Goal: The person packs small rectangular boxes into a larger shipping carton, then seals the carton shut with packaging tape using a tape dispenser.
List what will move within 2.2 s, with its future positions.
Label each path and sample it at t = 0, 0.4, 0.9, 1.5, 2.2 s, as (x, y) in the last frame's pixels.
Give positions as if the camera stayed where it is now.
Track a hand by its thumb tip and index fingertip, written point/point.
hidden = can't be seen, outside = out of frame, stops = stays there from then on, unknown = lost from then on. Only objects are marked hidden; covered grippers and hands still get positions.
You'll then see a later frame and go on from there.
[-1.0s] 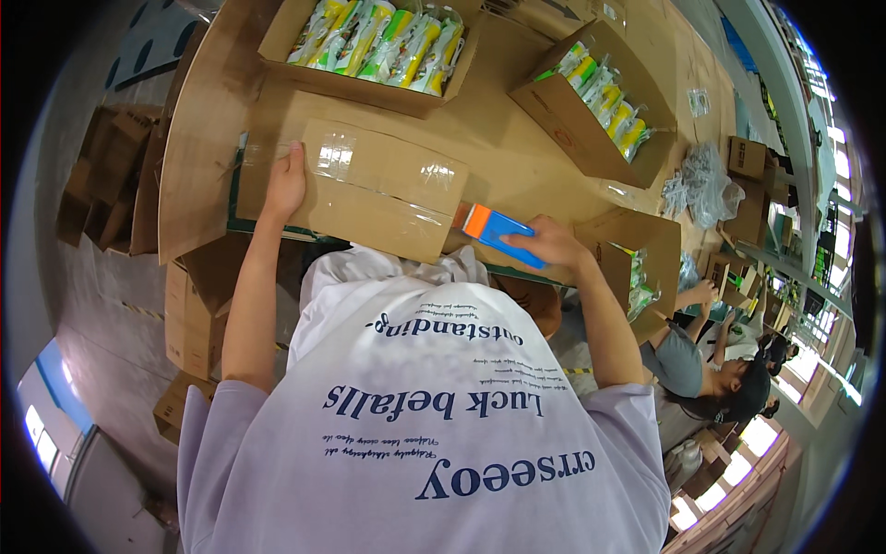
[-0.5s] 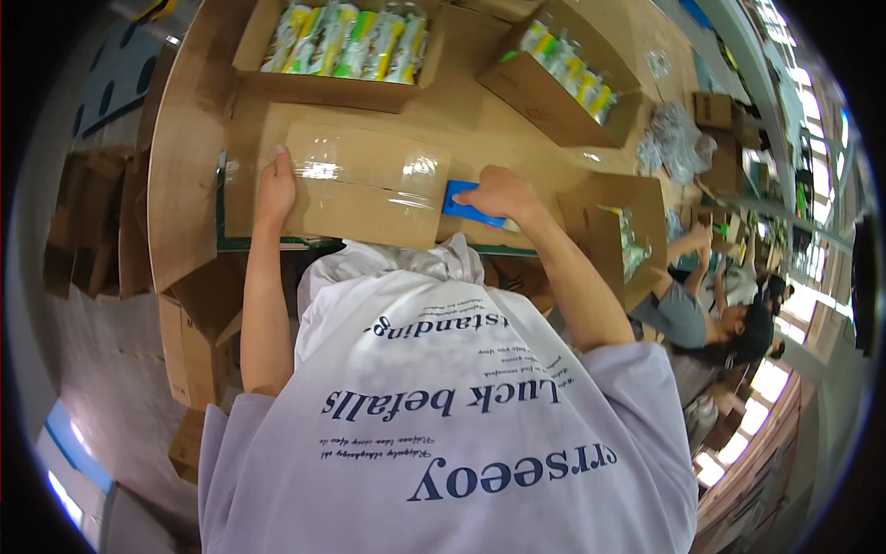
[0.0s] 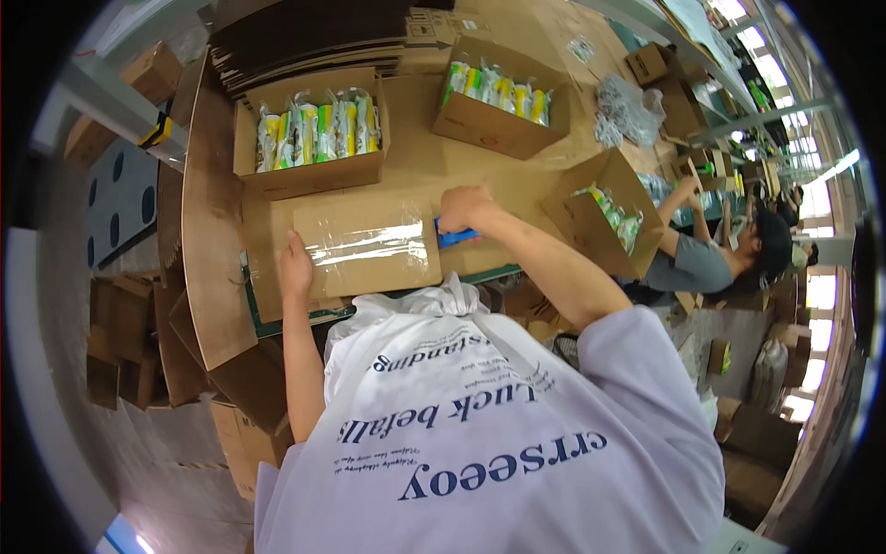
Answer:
taped brown cardboard carton: (365, 247) (364, 245) (357, 252) (355, 253) (358, 225)
orange and blue tape dispenser: (457, 230) (458, 235) (508, 185) (511, 210) (511, 210)
left hand: (289, 229)/(304, 242) (288, 232)/(301, 242) (280, 244)/(290, 250) (272, 241)/(292, 243) (255, 245)/(275, 234)
right hand: (453, 225)/(458, 228) (458, 228)/(459, 228) (489, 198)/(496, 194) (437, 204)/(431, 200) (457, 196)/(418, 194)

